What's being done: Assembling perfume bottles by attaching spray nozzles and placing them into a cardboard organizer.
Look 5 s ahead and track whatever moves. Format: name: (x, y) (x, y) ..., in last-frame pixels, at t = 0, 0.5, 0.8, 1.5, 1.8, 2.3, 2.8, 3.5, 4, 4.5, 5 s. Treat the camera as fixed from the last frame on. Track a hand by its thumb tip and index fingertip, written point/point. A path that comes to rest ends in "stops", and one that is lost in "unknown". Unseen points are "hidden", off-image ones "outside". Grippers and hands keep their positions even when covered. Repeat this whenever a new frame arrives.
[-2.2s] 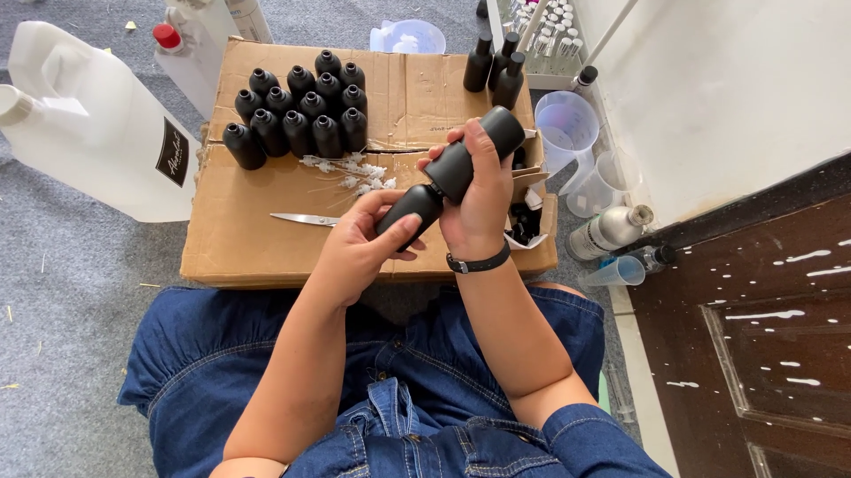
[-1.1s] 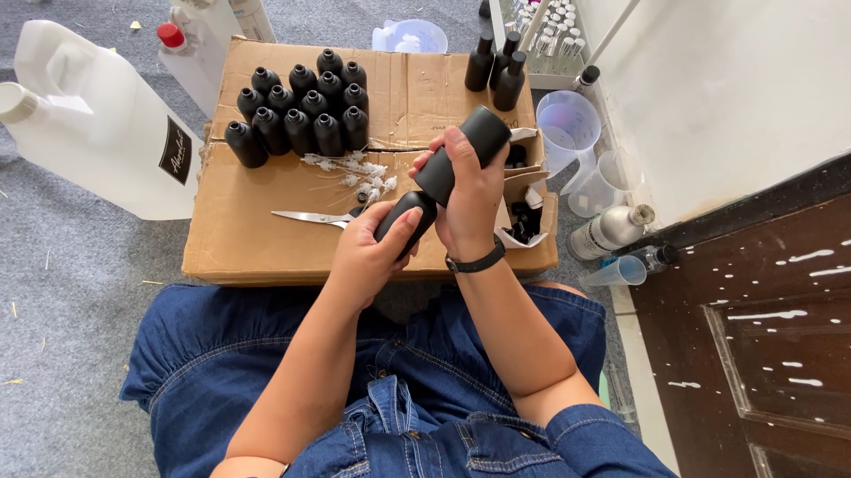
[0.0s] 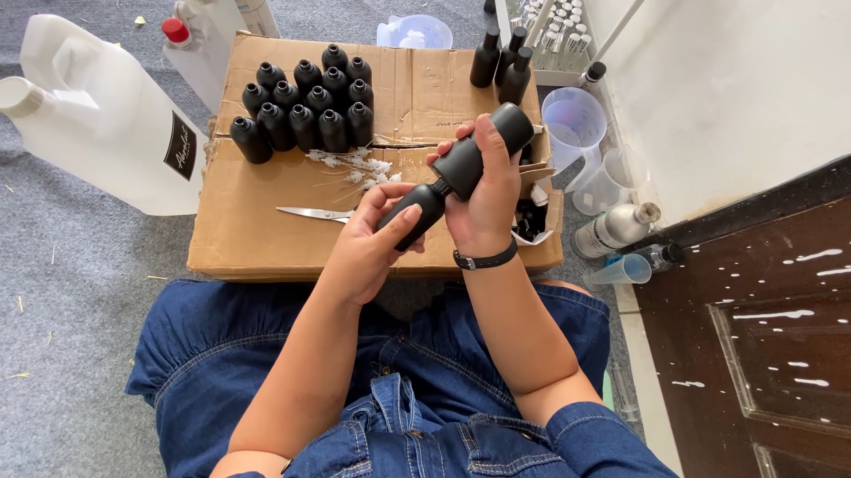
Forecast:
matte black perfume bottle: (411, 216) (414, 229) (410, 234) (404, 216) (412, 221) (414, 232) (414, 237) (411, 230) (422, 221) (420, 234) (416, 232)
black cylindrical pressing tool: (483, 150) (461, 150) (454, 155) (458, 153) (467, 151) (462, 157) (453, 157) (451, 160) (480, 150) (463, 152) (461, 158)
left hand: (414, 209)/(415, 188) (420, 214)/(428, 222) (417, 217)/(420, 232) (418, 216)/(413, 202) (419, 219)/(412, 198) (410, 206)/(426, 233) (424, 214)/(428, 234) (442, 230)/(422, 235) (427, 224)/(420, 202) (431, 220)/(433, 220) (442, 228)/(432, 238)
right hand: (486, 120)/(492, 118) (453, 125)/(457, 116) (441, 132)/(453, 123) (458, 125)/(462, 126) (464, 122)/(469, 123) (459, 132)/(465, 129) (448, 132)/(447, 132) (445, 133)/(450, 136) (476, 121)/(484, 117) (458, 128)/(459, 120) (452, 133)/(462, 132)

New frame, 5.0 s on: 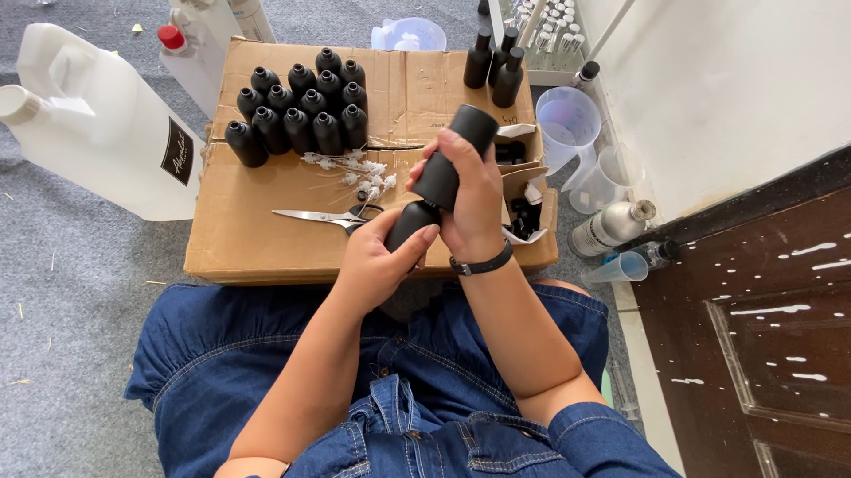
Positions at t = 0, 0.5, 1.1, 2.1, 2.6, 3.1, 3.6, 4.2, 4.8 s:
matte black perfume bottle: (411, 231) (393, 220) (353, 203) (393, 180) (438, 153) (448, 156) (437, 147) stops
black cylindrical pressing tool: (455, 157) (513, 133) (435, 196) stops
left hand: (436, 227)/(427, 237) (403, 218)/(406, 215) (358, 193)/(367, 198) (392, 190)/(389, 171) (411, 133)/(406, 113) (410, 153)/(406, 134) (394, 152)/(394, 133) (391, 153)/(386, 127) (397, 161)/(388, 129)
right hand: (445, 132)/(455, 132) (538, 109)/(535, 91) (430, 206)/(439, 168) (398, 200)/(395, 152) (435, 166)/(438, 123) (429, 167)/(435, 125) (438, 158)/(444, 118) (434, 183)/(451, 120) (436, 175)/(450, 121)

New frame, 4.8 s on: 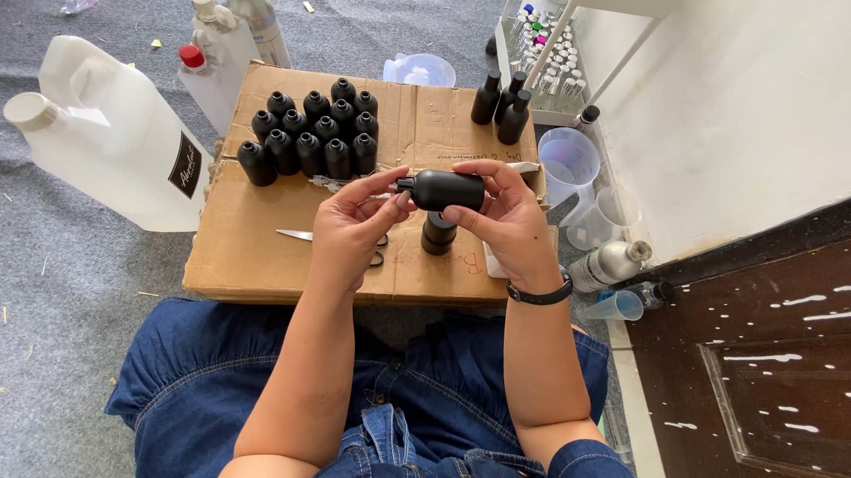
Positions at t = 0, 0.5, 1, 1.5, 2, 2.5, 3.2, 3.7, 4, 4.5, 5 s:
right hand: (444, 215)/(461, 164) (442, 219)/(459, 164) (443, 220)/(460, 163) (460, 197)/(460, 166) (455, 204)/(465, 161) (450, 210)/(458, 173) (454, 200)/(458, 172) (452, 209)/(459, 167) (452, 212)/(461, 166) (457, 200)/(459, 167) (450, 216)/(463, 177)

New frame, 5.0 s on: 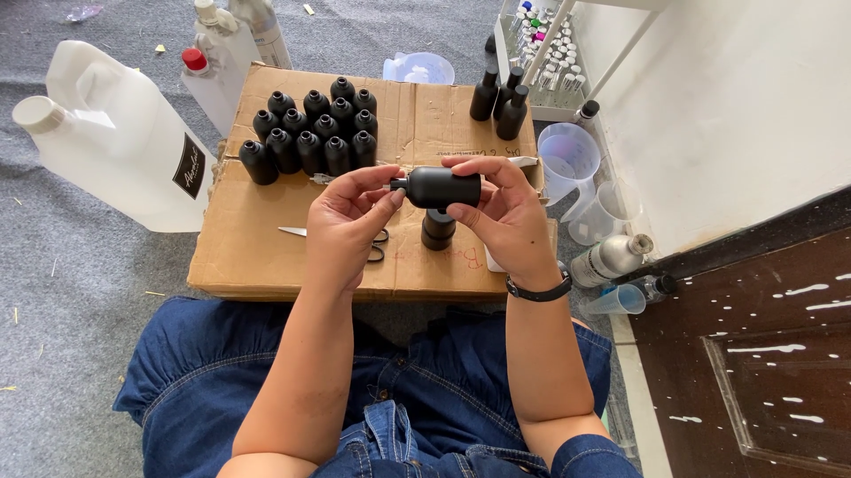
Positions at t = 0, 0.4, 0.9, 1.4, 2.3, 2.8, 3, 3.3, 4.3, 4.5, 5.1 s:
matte black perfume bottle: (441, 187) (440, 187) (440, 187) (442, 186) (441, 188) (437, 194) (433, 193) (418, 194) (359, 239) (346, 241) (257, 211)
left hand: (404, 197)/(391, 169) (400, 194)/(390, 168) (399, 191)/(396, 170) (399, 191)/(397, 167) (399, 194)/(393, 166) (393, 191)/(387, 170) (386, 189)/(386, 179) (375, 180)/(384, 182) (372, 245)/(364, 211) (353, 239)/(347, 208) (272, 204)/(261, 188)
right hand: (446, 208)/(458, 169) (444, 211)/(457, 169) (440, 215)/(457, 150) (441, 212)/(453, 161) (440, 217)/(461, 149) (430, 223)/(448, 171) (427, 223)/(447, 174) (418, 211)/(417, 191) (347, 279)/(344, 196) (332, 283)/(337, 187) (354, 216)/(350, 208)

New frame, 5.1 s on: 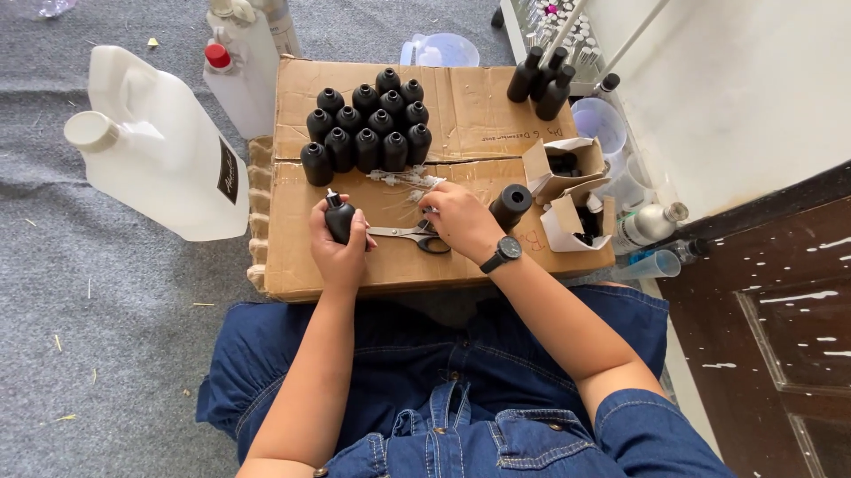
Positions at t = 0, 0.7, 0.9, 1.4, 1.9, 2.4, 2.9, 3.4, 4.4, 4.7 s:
matte black perfume bottle: (340, 220) (338, 222) (340, 223) (346, 222) (462, 212) (519, 222) (519, 231) (523, 238) (514, 237) (508, 238)
small black spray nozzle: hidden hidden hidden (456, 171) (512, 163) (538, 164) (539, 175) (530, 182) (526, 185) (523, 189)
left hand: (355, 213)/(342, 198) (354, 214)/(341, 199) (355, 214)/(341, 199) (357, 211)/(343, 196) (476, 205)/(460, 183) (528, 203)/(524, 198) (512, 202)/(525, 207) (512, 206)/(531, 221) (501, 207)/(529, 216) (495, 210)/(522, 218)
right hand: (427, 217)/(423, 209) (421, 213)/(427, 209) (422, 206)/(424, 208) (467, 166)/(453, 158) (530, 154)/(525, 155) (556, 157)/(551, 158) (556, 165)/(550, 165) (547, 172)/(544, 173) (543, 177)/(537, 174) (536, 183)/(534, 179)

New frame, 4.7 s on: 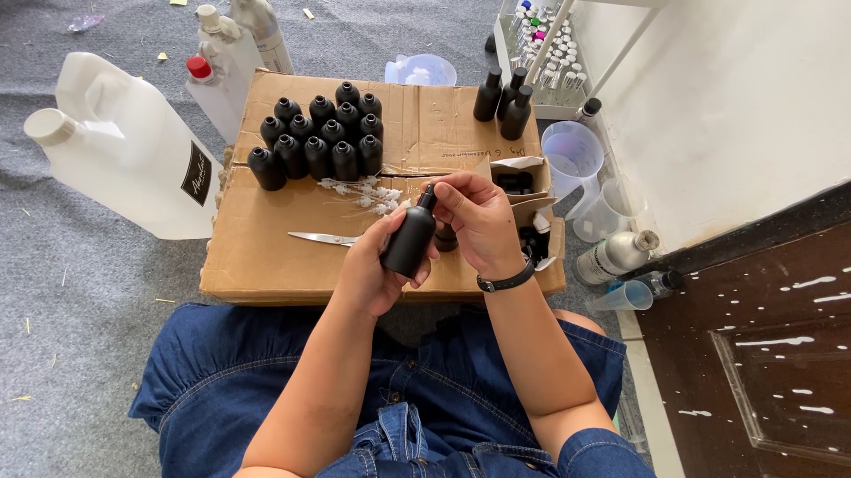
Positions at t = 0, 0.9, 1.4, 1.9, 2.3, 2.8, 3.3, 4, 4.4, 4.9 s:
matte black perfume bottle: (408, 239) (395, 251) (397, 252) (399, 248) (385, 239) (388, 242) (387, 242) (386, 237) (385, 224) (370, 214)
small black spray nozzle: (429, 191) (416, 203) (416, 202) (415, 199) (398, 189) (398, 194) (395, 194) (401, 188) (409, 177) (419, 194)
left hand: (393, 209)/(426, 220) (378, 215)/(407, 237) (379, 216)/(410, 233) (387, 213)/(411, 226) (370, 205)/(404, 215) (374, 209)/(406, 217) (375, 211)/(405, 218) (359, 207)/(402, 218) (372, 221)/(382, 203) (384, 223)/(360, 197)
right hand: (442, 185)/(440, 181) (428, 196)/(426, 194) (428, 192)/(429, 197) (422, 191)/(418, 192) (370, 296)/(399, 175) (377, 279)/(397, 183) (375, 277)/(393, 185) (372, 275)/(402, 177) (371, 271)/(415, 171) (425, 201)/(423, 181)

